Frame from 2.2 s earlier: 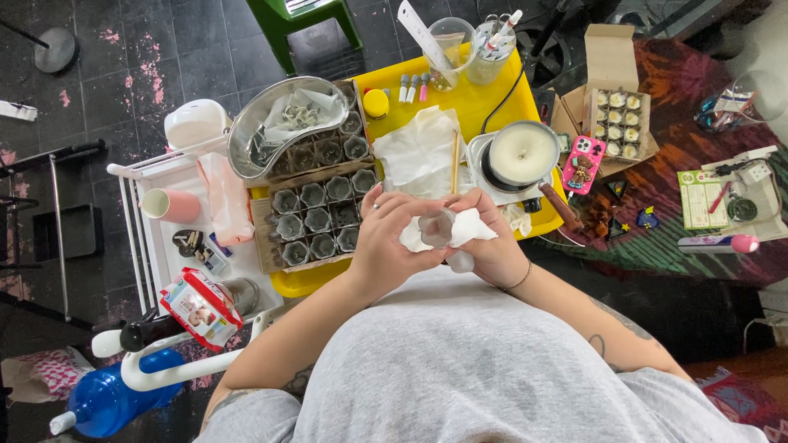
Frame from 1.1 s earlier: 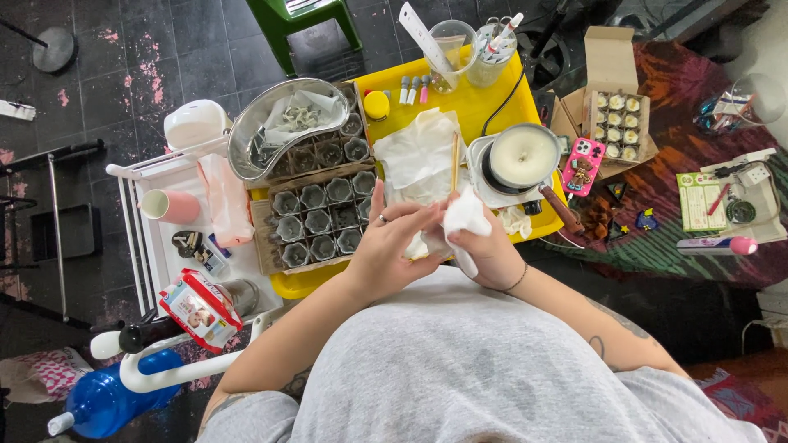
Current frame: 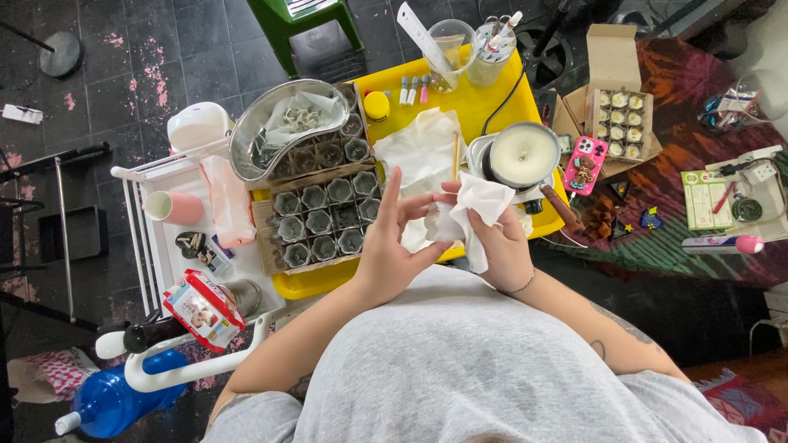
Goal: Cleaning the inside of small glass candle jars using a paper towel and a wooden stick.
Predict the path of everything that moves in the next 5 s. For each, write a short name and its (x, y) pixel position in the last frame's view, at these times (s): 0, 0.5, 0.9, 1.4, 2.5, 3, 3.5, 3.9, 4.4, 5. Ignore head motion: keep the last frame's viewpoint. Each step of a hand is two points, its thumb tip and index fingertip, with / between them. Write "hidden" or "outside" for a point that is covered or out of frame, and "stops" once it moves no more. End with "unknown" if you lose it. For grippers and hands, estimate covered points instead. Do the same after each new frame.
white paper towel: (478, 209) (469, 210) (467, 216) (467, 204) (469, 202) (451, 203) (481, 207) (485, 222) (474, 220) (460, 199)
small faceted glass jar: (441, 223) (436, 224) (432, 221) (444, 229) (393, 222) (428, 206) (414, 206) (412, 216) (426, 216) (422, 227)
left hand: (445, 245)/(393, 167) (434, 243)/(405, 175) (431, 234)/(408, 174) (440, 243)/(445, 199) (374, 230)/(396, 201) (434, 222)/(421, 193) (395, 198)/(419, 187) (390, 205)/(424, 198) (412, 207)/(435, 197) (411, 232)/(419, 205)
right hand: (471, 211)/(457, 184) (461, 215)/(442, 189) (461, 220)/(441, 198) (458, 199)/(446, 188) (477, 189)/(459, 188) (458, 202)/(438, 201) (498, 186)/(476, 190) (488, 203)/(479, 198) (471, 215)/(497, 200) (456, 187)/(457, 181)

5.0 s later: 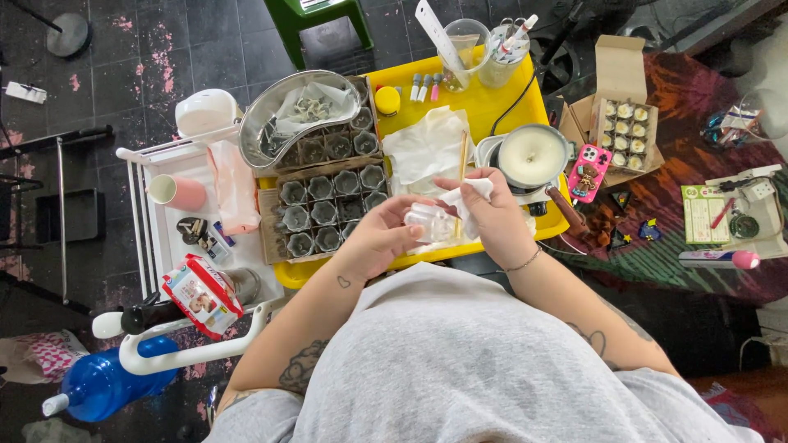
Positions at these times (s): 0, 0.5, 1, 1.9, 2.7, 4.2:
white paper towel: (469, 198) (471, 220) (472, 227) (445, 212) (453, 227) (466, 215)
small faceted glass jar: (430, 224) (335, 215) (346, 210) stops
small faceted glass jar: (352, 230) (352, 230) (352, 230) (352, 230) (352, 230) (378, 219)
left hand: (420, 228)/(428, 202) (345, 226)/(336, 199) (358, 219)/(335, 183) (369, 185)/(437, 189) (365, 250)/(338, 232) (367, 222)/(376, 211)
right hand: (466, 186)/(466, 180) (470, 204)/(458, 207) (465, 217)/(461, 220) (442, 211)/(444, 202) (445, 235)/(443, 230) (471, 204)/(457, 207)

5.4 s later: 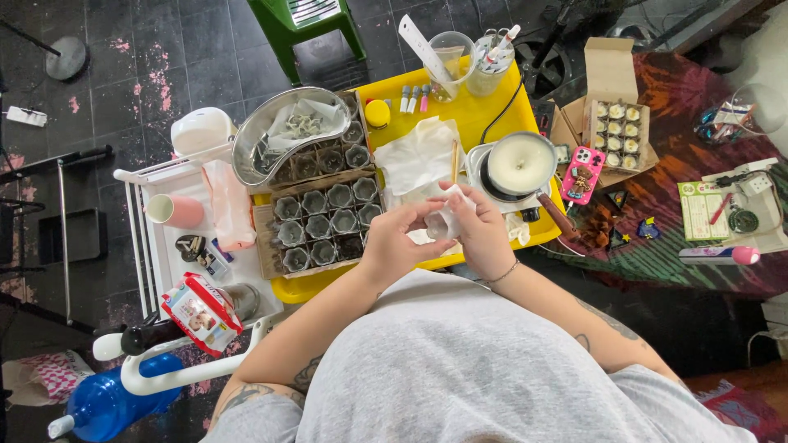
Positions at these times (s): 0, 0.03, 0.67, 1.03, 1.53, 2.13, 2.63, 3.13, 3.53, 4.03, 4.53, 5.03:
white paper towel: (456, 204) (456, 204) (446, 225) (453, 217) (458, 221) (459, 211) (453, 218) (465, 208) (469, 216) (461, 207) (464, 211) (458, 213)
small faceted glass jar: (440, 224) (442, 225) (430, 214) (427, 211) (426, 220) stops
left hand: (451, 243)/(442, 206) (451, 246)/(442, 210) (423, 227)/(425, 199) (437, 231)/(427, 190) (430, 240)/(427, 200) (440, 237)/(402, 168) (438, 235)/(429, 188) (446, 234)/(403, 169) (444, 237)/(408, 177) (437, 234)/(421, 184) (440, 233)/(408, 183) (445, 234)/(401, 174)
right hand: (455, 198)/(440, 189) (455, 195)/(441, 188) (432, 236)/(436, 224) (444, 220)/(452, 207) (448, 225)/(454, 218) (454, 206)/(459, 201) (445, 218)/(454, 214) (457, 205)/(466, 201) (453, 226)/(473, 220) (451, 204)/(459, 199) (457, 206)/(463, 207) (443, 210)/(453, 211)

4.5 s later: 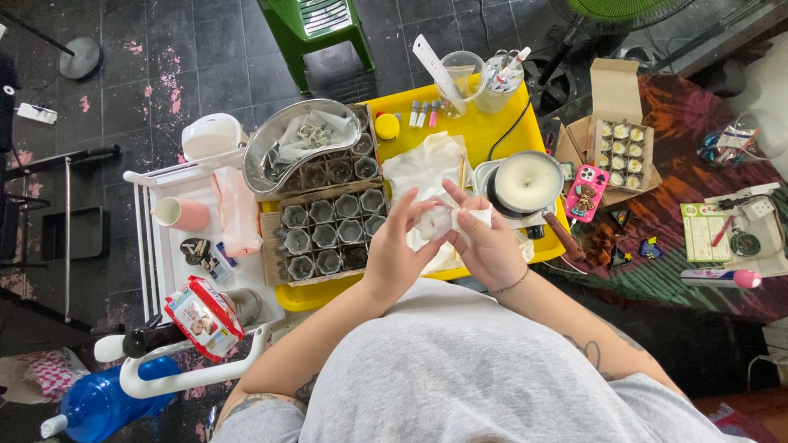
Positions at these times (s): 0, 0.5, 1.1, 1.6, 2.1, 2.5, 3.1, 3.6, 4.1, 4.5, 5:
white paper towel: (469, 219) (463, 220) (457, 222) (466, 220) (464, 224) (485, 210) (479, 220) (449, 225) (457, 229) (469, 227) (459, 235)
small faceted glass jar: (436, 223) (435, 224) (434, 229) (438, 224) (436, 232) (443, 235) (426, 231) (425, 234) (428, 230) (413, 219) (424, 236)
left hand: (445, 239)/(416, 189) (450, 241)/(409, 179) (438, 245)/(432, 197) (447, 243)/(402, 178) (448, 245)/(431, 195) (449, 254)/(427, 206) (438, 249)/(409, 195) (439, 250)/(424, 204) (440, 248)/(426, 206) (394, 209)/(415, 199) (418, 219)/(433, 221)
right hand: (463, 214)/(469, 214) (448, 217)/(458, 218) (449, 220)/(457, 218) (460, 211)/(469, 215) (449, 218)/(463, 220) (477, 198)/(476, 203) (501, 189)/(481, 216) (450, 219)/(445, 214) (453, 226)/(464, 224) (467, 226)/(465, 220) (440, 243)/(448, 226)

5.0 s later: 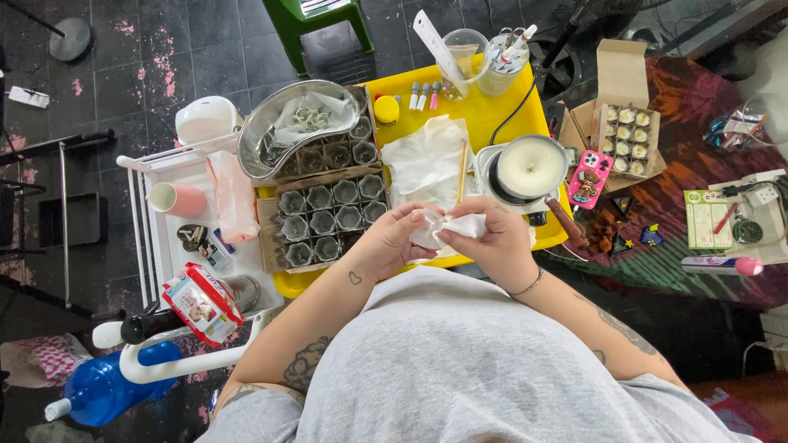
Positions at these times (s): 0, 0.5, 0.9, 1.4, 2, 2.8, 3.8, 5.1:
white paper towel: (463, 226) (467, 222) (478, 215) (468, 222) (462, 216) (489, 233) (488, 234) (462, 211)
small faceted glass jar: (427, 228) (432, 224) (432, 221) (431, 222) (424, 215) (434, 221) (440, 224) (423, 205)
left hand: (421, 211)/(436, 212) (430, 217)/(438, 207) (416, 204)/(438, 201) (423, 218)/(434, 204) (411, 205)/(426, 196) (421, 213)/(434, 199) (425, 208)/(444, 204) (429, 210)/(419, 188)
right hand: (444, 235)/(452, 218) (454, 221)/(456, 216) (480, 205)/(466, 199) (459, 228)/(453, 214) (451, 219)/(450, 211) (469, 235)/(477, 231) (469, 236)/(475, 228) (455, 221)/(449, 214)

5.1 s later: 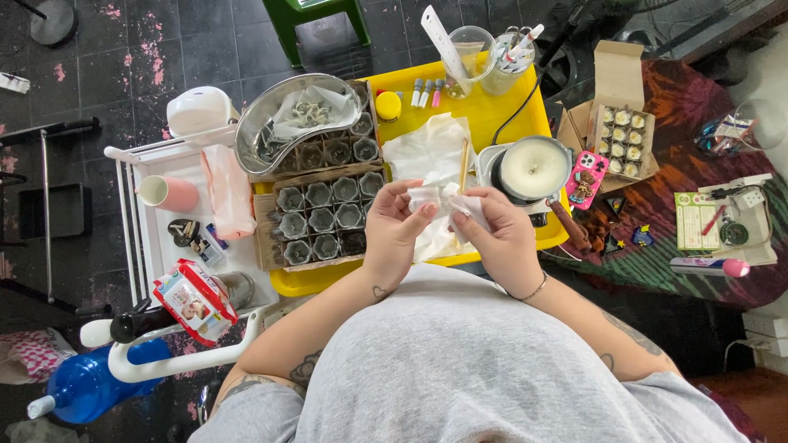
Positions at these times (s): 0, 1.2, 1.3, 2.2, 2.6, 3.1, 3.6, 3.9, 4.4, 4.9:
white paper towel: (465, 209) (446, 219) (450, 208) (466, 210) (469, 222) (462, 232) stops
small faceted glass jar: (426, 202) (369, 186) (356, 211) (355, 244) stops
left hand: (431, 207)/(422, 185) (373, 185)/(367, 170) (372, 218)/(361, 199) (367, 240)/(345, 216) (329, 206)/(310, 193) (364, 255)/(339, 236) (366, 254)/(345, 236) (368, 250)/(344, 241) (343, 216)/(325, 209) (331, 204)/(306, 192)
right hand: (458, 219)/(452, 212) (454, 227)/(441, 213) (460, 222)/(445, 210) (476, 217)/(463, 209) (470, 227)/(456, 221) (463, 239)/(449, 231) (463, 238)/(449, 231) stops

